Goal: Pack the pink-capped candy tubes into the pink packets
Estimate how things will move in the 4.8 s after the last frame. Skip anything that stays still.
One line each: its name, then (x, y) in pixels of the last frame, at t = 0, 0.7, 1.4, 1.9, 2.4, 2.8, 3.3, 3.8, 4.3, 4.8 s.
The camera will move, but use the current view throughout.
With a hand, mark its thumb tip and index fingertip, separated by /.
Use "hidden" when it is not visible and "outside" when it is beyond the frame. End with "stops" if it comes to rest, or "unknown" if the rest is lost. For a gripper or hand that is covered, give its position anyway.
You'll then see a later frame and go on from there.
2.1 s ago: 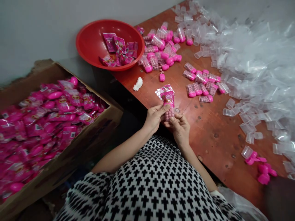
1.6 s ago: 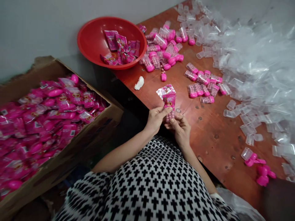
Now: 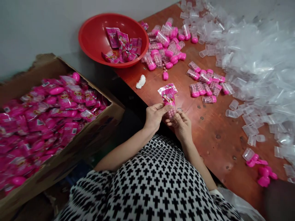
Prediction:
pink printed packet: (169, 101) (168, 98) (168, 98) (167, 98) (168, 100) (167, 100) (165, 101) (162, 103) (161, 104) (157, 104)
pink-capped candy tube: (171, 111) (170, 111) (171, 110) (169, 110) (170, 112) (169, 112) (168, 111) (164, 113) (165, 113) (162, 113)
left hand: (173, 105)/(170, 109) (168, 106)/(170, 110) (167, 112)/(167, 108) (163, 111)/(166, 112) (162, 112)/(164, 113) (163, 112)/(160, 118) (162, 119)/(162, 121) (167, 109)/(165, 114) (164, 108)/(164, 114) (162, 111)/(163, 114)
right hand: (174, 114)/(173, 112) (171, 115)/(171, 116) (172, 115)/(171, 116) (169, 116)/(169, 118) (170, 117)/(170, 119) (170, 118)/(170, 120) (167, 115)/(168, 117) (164, 118)/(165, 118) (165, 118)/(170, 117) (166, 117)/(167, 115)

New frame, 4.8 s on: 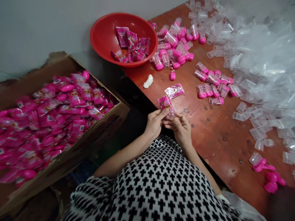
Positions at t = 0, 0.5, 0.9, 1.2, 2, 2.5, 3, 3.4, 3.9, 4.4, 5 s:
pink printed packet: (165, 104) (99, 94) hidden hidden hidden hidden hidden hidden hidden hidden hidden
pink-capped candy tube: (170, 114) (113, 97) hidden hidden hidden hidden hidden hidden hidden hidden hidden
pink printed packet: (174, 91) (174, 91) (174, 91) (178, 89) (176, 90) (183, 89) (179, 105) (176, 102) (169, 93) (175, 93) (182, 94)
pink-capped candy tube: (201, 91) (201, 91) (201, 91) (201, 91) (201, 91) (201, 91) (201, 91) (200, 93) (182, 108) (178, 109) (181, 109)
left hand: (171, 111)/(171, 114) (112, 102)/(127, 99) (172, 95)/(174, 88) (175, 93)/(178, 93) (167, 90)/(168, 83) (176, 94)/(179, 91) (180, 105)/(177, 107) (176, 100)/(173, 103) (167, 92)/(169, 94) (176, 94)/(175, 100) (186, 102)/(180, 108)
right hand: (174, 118)/(175, 115) (169, 113)/(169, 112) (178, 113)/(177, 114) (184, 109)/(183, 111) (183, 108)/(181, 111) (186, 94)/(188, 92) (184, 98)/(181, 94) (203, 92)/(196, 89) (186, 110)/(181, 110) (181, 111)/(177, 114) (183, 111)/(178, 113)

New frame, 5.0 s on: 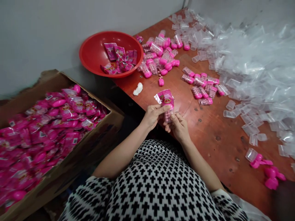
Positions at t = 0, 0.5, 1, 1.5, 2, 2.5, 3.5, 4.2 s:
pink printed packet: (166, 99) (163, 99) (87, 95) hidden hidden hidden hidden hidden
pink-capped candy tube: (168, 114) (168, 112) (96, 98) hidden hidden hidden hidden hidden
pink printed packet: (159, 98) (159, 98) (159, 98) (166, 95) (166, 99) (164, 108) (150, 101) (153, 101)
pink-capped candy tube: (197, 93) (197, 93) (197, 93) (197, 93) (197, 93) (196, 94) (175, 110) (165, 113)
left hand: (172, 107)/(168, 112) (170, 107)/(169, 111) (109, 98)/(123, 95) (165, 99)/(166, 95) (167, 104)/(165, 97) (168, 109)/(165, 111) (151, 100)/(152, 102) (157, 101)/(159, 105)
right hand: (171, 115)/(168, 117) (173, 115)/(173, 113) (169, 111)/(169, 113) (175, 109)/(175, 113) (169, 99)/(173, 93) (194, 91)/(188, 88) (176, 114)/(179, 108) (164, 116)/(168, 117)

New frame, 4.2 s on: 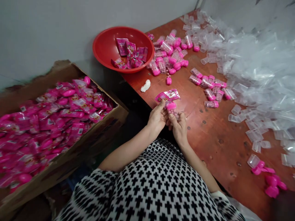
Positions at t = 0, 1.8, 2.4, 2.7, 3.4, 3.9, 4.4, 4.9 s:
pink printed packet: (162, 98) (175, 101) (169, 101) (169, 105) hidden hidden hidden hidden
pink-capped candy tube: (171, 110) (177, 112) (174, 112) (173, 115) hidden hidden hidden hidden
pink printed packet: (172, 95) (172, 95) (172, 95) (172, 95) (173, 95) (176, 94) (175, 109) (169, 105)
left hand: (165, 98)/(166, 102) (180, 109)/(177, 113) (175, 107)/(172, 113) (176, 112)/(172, 120) (171, 97)/(172, 92) (174, 102)/(176, 96) (177, 109)/(174, 112) (170, 100)/(168, 103)

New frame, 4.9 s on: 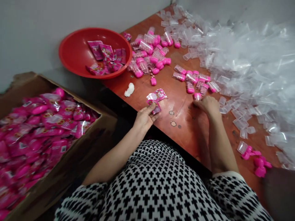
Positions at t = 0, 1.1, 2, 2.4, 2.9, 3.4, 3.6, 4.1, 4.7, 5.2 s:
pink printed packet: (155, 108) (157, 102) (154, 102) (141, 103) hidden hidden hidden hidden hidden hidden
pink-capped candy tube: (198, 97) (162, 115) (160, 113) (152, 110) hidden hidden hidden hidden hidden hidden
pink printed packet: (157, 96) (157, 96) (157, 96) (157, 96) (159, 95) (161, 95) (160, 103) (160, 107) (153, 101) (146, 106)
pink-capped candy tube: (190, 87) (190, 87) (190, 87) (190, 87) (190, 87) (190, 87) (190, 87) (191, 89) (160, 97) (163, 100)
left hand: (155, 102)/(154, 105) (164, 107)/(162, 111) (162, 108)/(162, 113) (146, 110)/(149, 112) (157, 100)/(157, 94) (158, 102)/(160, 97) (160, 104)/(159, 102) (163, 108)/(161, 110) (157, 104)/(155, 108) (147, 104)/(146, 108)
right hand: (194, 101)/(201, 101) (164, 118)/(161, 120) (166, 117)/(165, 115) (163, 114)/(164, 114) (167, 110)/(168, 114) (163, 96)/(168, 93) (162, 101)/(164, 95) (191, 87)/(184, 84) (162, 101)/(161, 100) (164, 103)/(168, 102)

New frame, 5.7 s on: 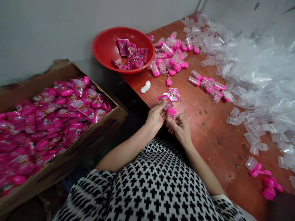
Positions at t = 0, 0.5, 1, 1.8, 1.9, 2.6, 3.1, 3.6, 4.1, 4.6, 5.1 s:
pink printed packet: (165, 102) (168, 100) (175, 101) (178, 99) (178, 100) (177, 100) (178, 100) (176, 100) (180, 99) (178, 101) (177, 103)
pink-capped candy tube: (171, 116) (173, 114) (174, 113) (177, 112) (177, 112) (176, 114) (177, 112) (176, 112) (179, 112) (178, 112) (177, 114)
left hand: (167, 100)/(166, 104) (172, 101)/(169, 107) (178, 107)/(174, 109) (179, 106)/(176, 111) (179, 106)/(176, 113) (179, 107)/(176, 114) (180, 111)/(176, 117) (174, 104)/(175, 113) (176, 108)/(177, 108) (178, 111)/(178, 113) (179, 111)/(177, 115)

